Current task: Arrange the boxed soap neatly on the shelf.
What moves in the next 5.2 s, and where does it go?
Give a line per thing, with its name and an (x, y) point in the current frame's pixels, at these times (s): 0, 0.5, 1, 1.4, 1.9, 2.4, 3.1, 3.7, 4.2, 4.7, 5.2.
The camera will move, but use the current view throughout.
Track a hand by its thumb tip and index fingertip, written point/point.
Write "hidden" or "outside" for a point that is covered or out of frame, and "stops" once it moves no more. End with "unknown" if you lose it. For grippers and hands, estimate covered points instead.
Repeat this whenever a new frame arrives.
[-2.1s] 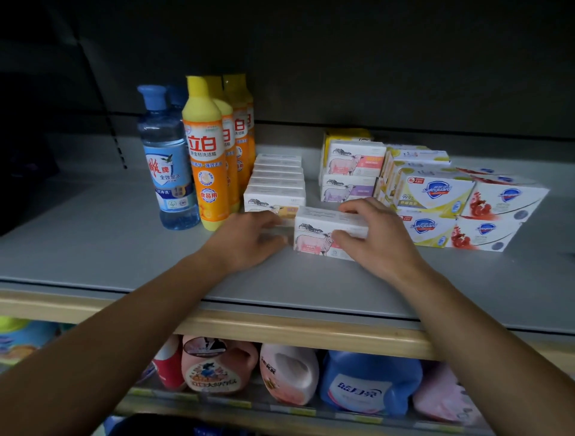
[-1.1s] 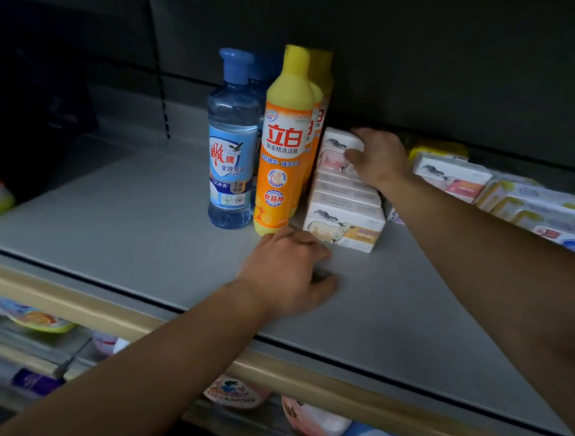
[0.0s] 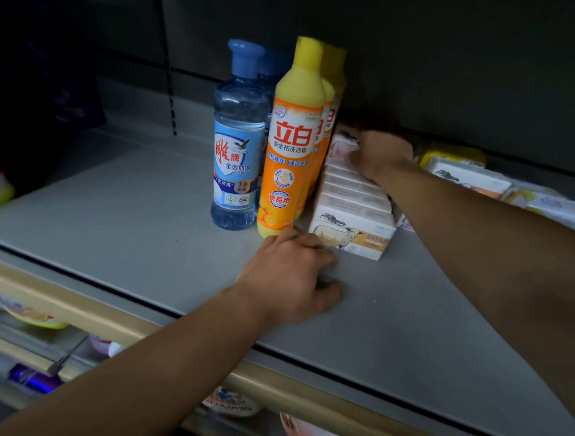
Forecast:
white and pink soap box: (468, 181) (468, 181) (468, 181) (458, 186) (486, 186) (405, 262) (433, 273) (404, 255) (384, 264) (422, 284) (405, 286)
left hand: (342, 284)/(337, 257) (332, 275)/(334, 250) (430, 202)/(426, 176) (435, 191)/(434, 154) (456, 184)/(456, 145) (372, 252)/(378, 234) (398, 238)/(376, 264) (379, 229)/(379, 205) (368, 211)/(394, 214) (387, 282)/(382, 252) (342, 291)/(337, 258)
right hand: (352, 149)/(358, 145) (397, 235)/(405, 213) (410, 286)/(411, 264) (411, 288)/(412, 264) (419, 282)/(445, 247) (417, 298)/(453, 229) (496, 258)/(445, 271) (433, 277)/(439, 240) (387, 315)/(397, 264) (464, 282)/(464, 259) (409, 292)/(412, 252)

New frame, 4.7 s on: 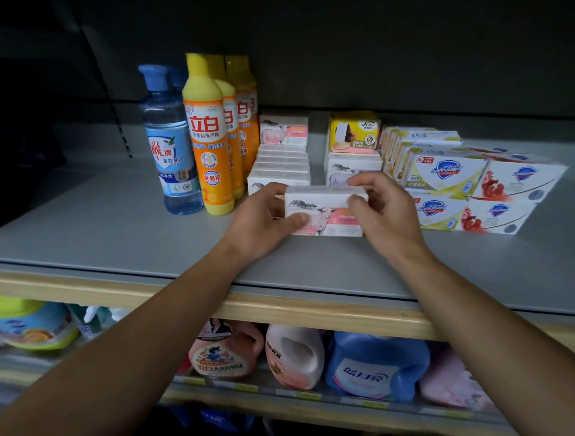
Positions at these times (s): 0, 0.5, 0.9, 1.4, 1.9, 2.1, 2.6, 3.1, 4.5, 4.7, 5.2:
white and pink soap box: (325, 212) (320, 220) (298, 135) (279, 136) stops
white and purple soap box: (354, 172) (354, 172) (354, 172) (354, 172) (354, 172) (354, 172) (354, 172) (354, 172) (342, 150) (303, 184) (296, 196)
left hand: (302, 218)/(295, 198) (274, 235)/(270, 214) (274, 233)/(268, 222) (277, 236)/(273, 216) (274, 237)/(271, 218) (274, 237)/(271, 218) (274, 236)/(272, 217) (267, 227)/(266, 211) (333, 151)/(327, 127) (290, 178)/(286, 160) (267, 184)/(270, 198)
right hand: (349, 201)/(346, 185) (320, 222)/(321, 194) (303, 141)/(306, 113) (278, 131)/(284, 122) (304, 131)/(287, 144) (299, 130)/(282, 149) (295, 140)/(280, 155) (317, 162)/(318, 171) (327, 222)/(341, 202) (320, 218)/(342, 170) (323, 187)/(319, 187)

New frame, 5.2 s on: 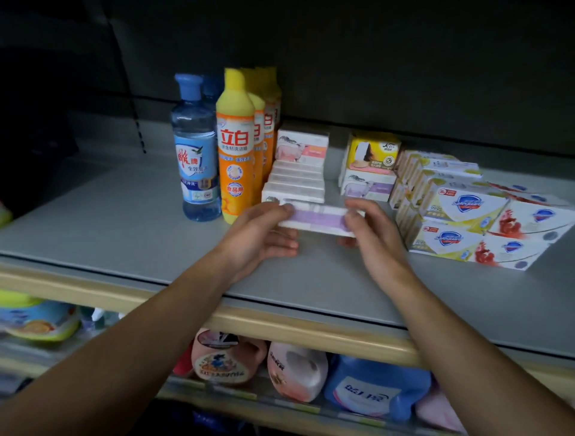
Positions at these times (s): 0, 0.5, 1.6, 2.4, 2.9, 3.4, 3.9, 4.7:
white and purple soap box: (319, 218) (317, 215) (330, 221) (302, 155) stops
left hand: (292, 205)/(292, 217) (287, 203)/(289, 203) (314, 219)/(310, 193) (308, 221)/(297, 193) (308, 221)/(298, 194) (306, 213)/(298, 191) (364, 173)/(360, 150) (374, 168)/(367, 140)
right hand: (348, 213)/(341, 211) (335, 225)/(341, 189) (337, 225)/(346, 194) (308, 154)/(312, 133) (306, 152)/(311, 131) (339, 192)/(344, 177) (348, 235)/(352, 220) (351, 234)/(364, 207)

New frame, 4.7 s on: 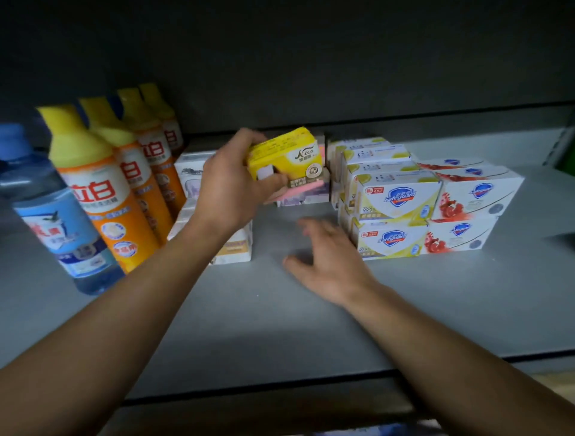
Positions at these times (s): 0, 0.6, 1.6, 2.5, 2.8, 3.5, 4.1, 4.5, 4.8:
yellow soap box: (286, 163) (262, 252) (331, 266) outside outside stops
white and purple soap box: (304, 191) (304, 191) (304, 191) (304, 191) (304, 191) (304, 191) (304, 193) (300, 194) (274, 277)
left hand: (286, 180)/(269, 149) (225, 224)/(244, 236) (280, 218)/(305, 230) (458, 331)/(448, 294) (450, 324)/(443, 293) (292, 202)/(285, 182) (303, 198)/(288, 171) (296, 198)/(281, 175) (263, 275)/(262, 254)
right hand: (285, 259)/(296, 221) (269, 258)/(267, 229) (334, 301)/(327, 222) outside outside (321, 311)/(326, 273) (322, 311)/(326, 273) (322, 311)/(330, 261) (297, 304)/(286, 226)

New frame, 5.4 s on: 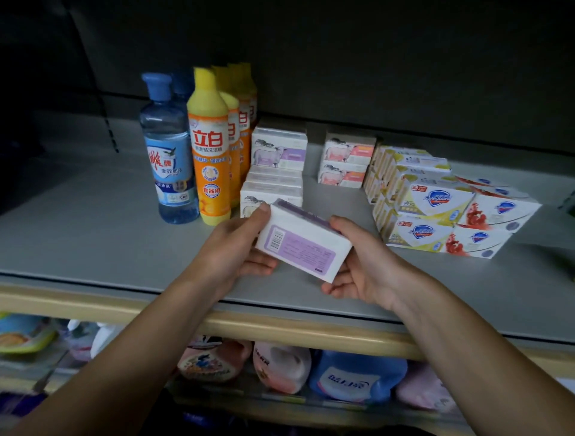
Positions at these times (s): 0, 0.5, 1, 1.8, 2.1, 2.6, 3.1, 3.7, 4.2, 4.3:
white and purple soap box: (304, 241) (290, 236) (276, 234) (293, 247) (296, 172) (281, 155) (288, 150) (276, 157) stops
white and pink soap box: (349, 149) (349, 149) (349, 149) (349, 149) (349, 149) (349, 149) (349, 149) (349, 149) (364, 144) (358, 149)
left hand: (267, 204)/(279, 229) (265, 205)/(281, 219) (256, 206)/(282, 199) (301, 250)/(297, 215) (301, 174)/(300, 143) (283, 157)/(289, 134) (309, 153)/(306, 128) (345, 157)/(342, 121) (362, 155)/(359, 125) (353, 166)/(348, 132)
right hand: (324, 222)/(308, 260) (300, 264)/(297, 208) (286, 261)/(286, 222) (328, 227)/(329, 215) (318, 240)/(323, 221) (320, 239)/(323, 222) (321, 239)/(323, 223) (320, 242)/(323, 224) (320, 242)/(324, 224) (320, 239)/(329, 213)

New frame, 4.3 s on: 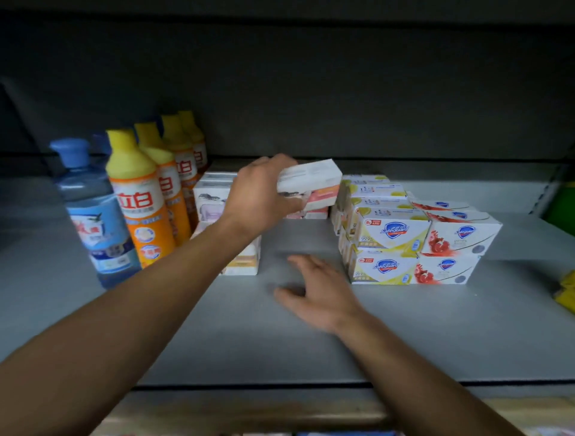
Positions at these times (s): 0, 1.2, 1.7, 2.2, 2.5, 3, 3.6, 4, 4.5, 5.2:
white and pink soap box: (304, 187) (250, 286) (221, 276) (188, 296) (246, 286) (263, 302) (218, 206) (219, 214) stops
left hand: (300, 206)/(291, 171) (208, 264)/(221, 285) (182, 274)/(201, 252) (152, 252)/(193, 244) (223, 292)/(222, 266) (216, 314)/(216, 284) (197, 319)/(194, 305) (196, 318)/(194, 301) (219, 270)/(221, 246) (327, 208)/(312, 189)
right hand: (277, 287)/(288, 255) (263, 270)/(251, 296) (238, 287)/(251, 246) (188, 330)/(191, 281) (267, 287)/(273, 250) (261, 313)/(263, 272) (219, 207)/(222, 181) (217, 206)/(218, 184) (289, 295)/(299, 269) (292, 297)/(302, 274)

